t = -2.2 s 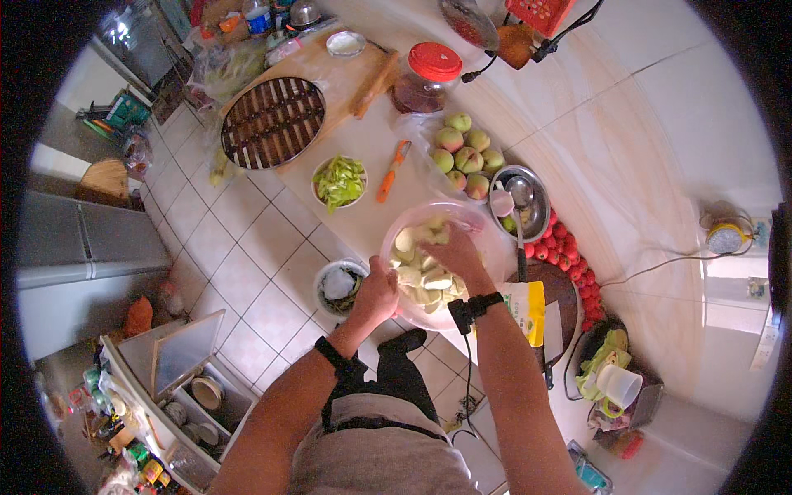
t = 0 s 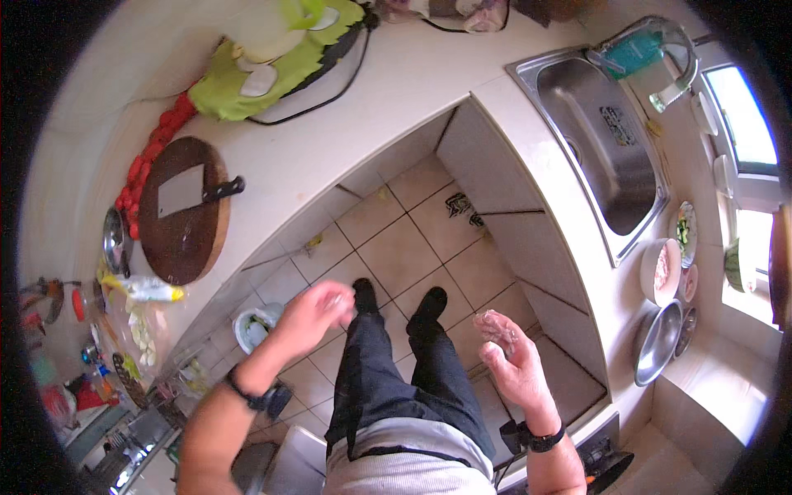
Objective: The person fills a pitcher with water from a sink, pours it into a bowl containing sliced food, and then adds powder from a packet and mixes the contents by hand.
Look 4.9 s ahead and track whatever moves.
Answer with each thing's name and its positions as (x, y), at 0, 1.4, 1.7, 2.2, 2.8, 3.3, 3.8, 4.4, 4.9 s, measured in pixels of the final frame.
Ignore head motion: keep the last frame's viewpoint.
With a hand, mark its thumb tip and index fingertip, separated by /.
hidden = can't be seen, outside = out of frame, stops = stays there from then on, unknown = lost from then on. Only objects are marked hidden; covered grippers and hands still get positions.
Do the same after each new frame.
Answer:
pink plastic bowl of sliced vegetables: (141, 334) (141, 334) (141, 334) (141, 334) (144, 324) (144, 316) (140, 323) stops
pale vegetable chunk: hidden (373, 237) (342, 269) (145, 354) hidden hidden hidden hidden hidden
left hand: (344, 302)/(348, 297) (376, 240)/(375, 241) (345, 275)/(342, 269) (153, 360)/(144, 355) (171, 328)/(154, 321) (139, 335)/(132, 328) (151, 317)/(152, 325) (144, 338)/(147, 332) (145, 317)/(157, 315)
right hand: (484, 348)/(489, 318) (479, 262)/(479, 254) (472, 280)/(470, 268) (282, 352)/(279, 336) (165, 321)/(177, 313) (169, 321)/(177, 311) (153, 312)/(158, 279) (147, 334)/(143, 321) (145, 325)/(130, 295)

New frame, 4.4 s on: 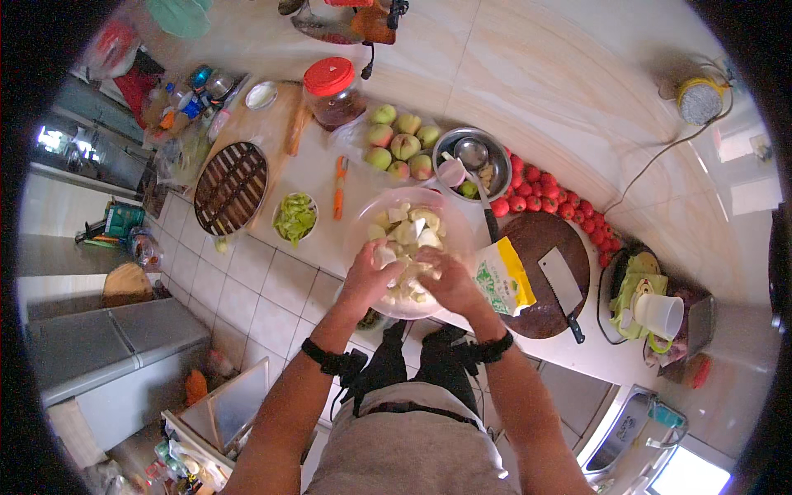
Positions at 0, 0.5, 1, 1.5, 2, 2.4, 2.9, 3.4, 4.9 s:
left hand: (395, 260)/(383, 245) (389, 227)/(380, 228) (389, 242)/(380, 232) (400, 240)/(400, 224) (392, 271)/(384, 252) (400, 243)/(392, 248) (396, 244)/(395, 238) (393, 242)/(400, 248) (398, 235)/(407, 239)
right hand: (419, 276)/(421, 258) (399, 246)/(419, 207) (425, 259)/(438, 231) (402, 249)/(421, 217) (438, 276)/(438, 252) (424, 249)/(448, 235) (437, 256)/(435, 243) (426, 258)/(439, 247) (419, 251)/(427, 230)

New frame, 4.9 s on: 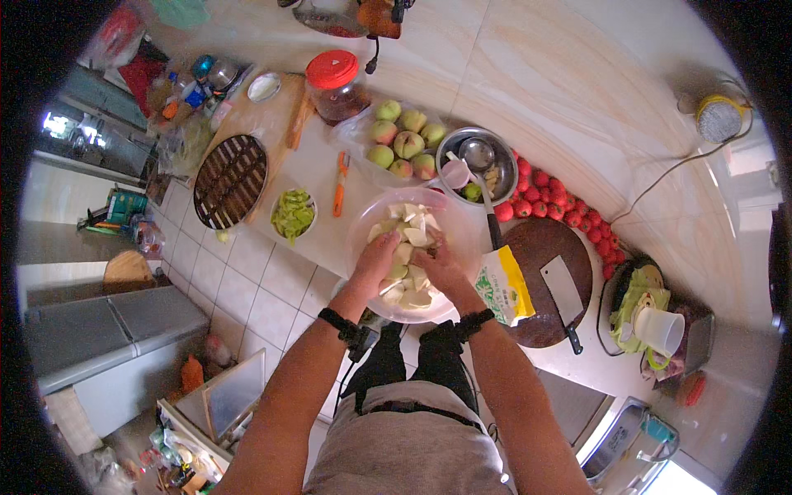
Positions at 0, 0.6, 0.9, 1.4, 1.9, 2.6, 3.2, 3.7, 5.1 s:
pink plastic bowl of sliced vegetables: (411, 254) (411, 254) (405, 254) (391, 297) (582, 396) (610, 377) (626, 391) stops
translucent pitcher with green handle: (658, 330) (658, 330) (658, 330) (658, 330) (658, 330) (658, 330) (660, 329) (670, 371) (672, 383)
left hand: (393, 235)/(402, 239) (380, 264)/(383, 258) (347, 271)/(344, 257) (274, 234)/(281, 212) (547, 354)/(554, 341) (617, 375)/(618, 358) (643, 356)/(639, 353) (631, 386)/(624, 383) (627, 393)/(618, 393)
right hand: (414, 252)/(423, 230) (447, 290)/(441, 278) (441, 302)/(442, 307) (458, 353)/(445, 352) (573, 435)/(562, 434) (603, 419)/(589, 420) (634, 432)/(627, 425) (667, 412)/(669, 404) (625, 396)/(623, 395)

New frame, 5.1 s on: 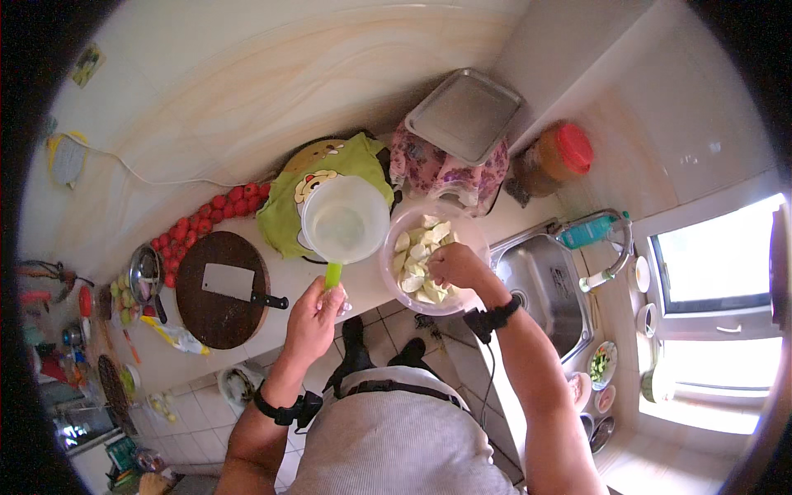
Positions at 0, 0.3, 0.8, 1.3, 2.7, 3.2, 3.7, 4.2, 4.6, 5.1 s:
pink plastic bowl of sliced vegetables: (434, 257) (434, 257) (434, 257) (434, 257) (434, 257) (434, 265) (303, 365) (168, 403) (159, 365) (163, 368)
yellow and white powder packet: (176, 335) (176, 335) (176, 335) (176, 335) (176, 335) (176, 335) (176, 335) (176, 332) (184, 326) (152, 372)
translucent pitcher with green handle: (344, 220) (338, 224) (328, 229) (327, 228) (316, 172) (325, 176) stops
left hand: (338, 289)/(341, 296) (332, 292)/(335, 298) (328, 295)/(328, 296) (328, 296)/(328, 296) (315, 217)/(322, 228) (317, 257)/(305, 245) (290, 399)/(277, 380) (186, 432)/(177, 426) (177, 394)/(174, 388) (160, 399)/(149, 393)
right hand: (432, 264)/(435, 263) (427, 230)/(425, 234) (458, 227)/(452, 227) (431, 264)/(419, 253) (479, 296)/(496, 287) (468, 297)/(463, 298) (380, 347)/(374, 335) (225, 349)/(227, 323) (224, 329)/(234, 324) (199, 350)/(193, 342)

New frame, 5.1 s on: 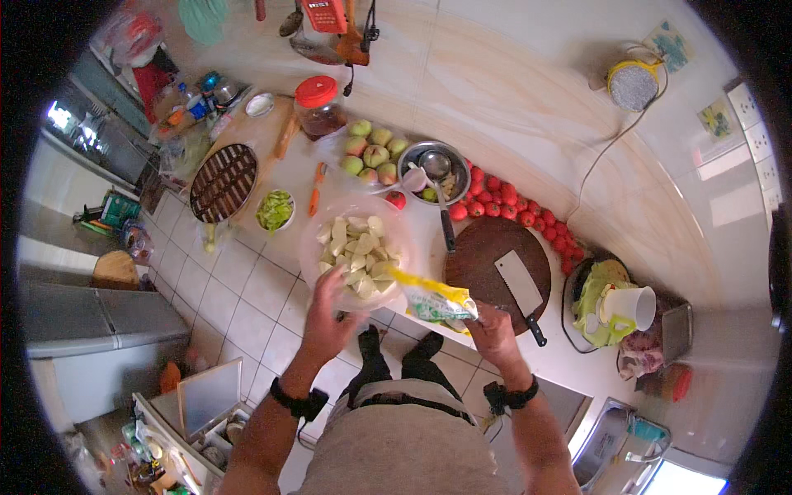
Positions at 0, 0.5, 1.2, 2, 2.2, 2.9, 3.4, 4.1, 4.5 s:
yellow and white powder packet: (433, 299) (378, 283) (394, 266) (370, 258) (370, 260) (360, 254) (373, 248) (372, 249) (393, 251)
left hand: (356, 304)/(334, 276) (391, 288)/(374, 286) (349, 224)/(367, 236) (341, 241)/(340, 220) (352, 236)/(352, 228) (347, 236)/(343, 233) (352, 237)/(348, 233) (360, 242)/(352, 235) (389, 242)/(372, 237)
right hand: (465, 316)/(464, 302) (417, 279)/(415, 257) (429, 295)/(429, 281) (426, 284)/(430, 277) (424, 283)/(430, 277) (414, 267)/(422, 254) (432, 252)/(439, 245) (427, 247)/(432, 243) (432, 277)/(431, 260)

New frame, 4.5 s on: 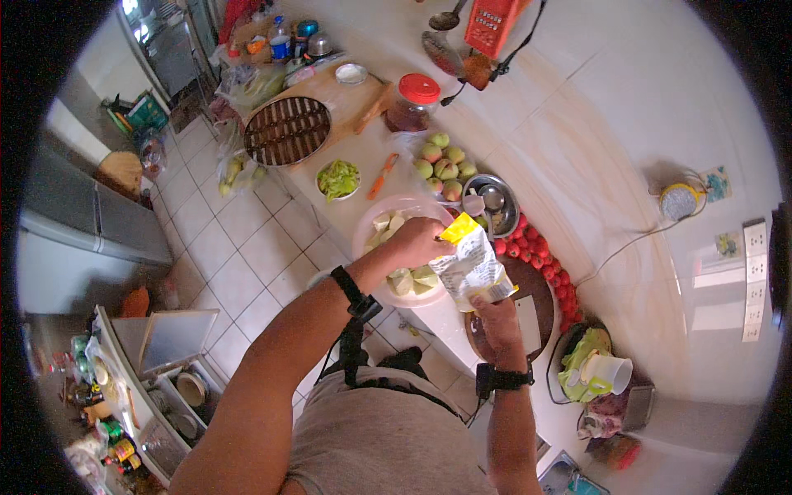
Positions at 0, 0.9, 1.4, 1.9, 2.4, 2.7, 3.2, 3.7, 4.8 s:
yellow and white powder packet: (470, 262) (457, 262) (442, 256) (438, 252) (457, 259) (453, 261) (455, 273) (431, 258) (498, 279)
left hand: (454, 253)/(435, 243) (424, 249)/(423, 232) (415, 244)/(412, 228) (412, 240)/(408, 227) (424, 238)/(419, 229) (418, 238)/(412, 231) (448, 242)/(450, 231) (441, 213)/(441, 208) (506, 266)/(506, 260)
right hand: (476, 295)/(476, 282) (473, 280)/(477, 277) (469, 281)/(472, 269) (468, 272)/(471, 258) (478, 282)/(480, 280) (471, 281)/(477, 281) (467, 293)/(460, 288) (435, 287)/(425, 276) (482, 320)/(454, 327)

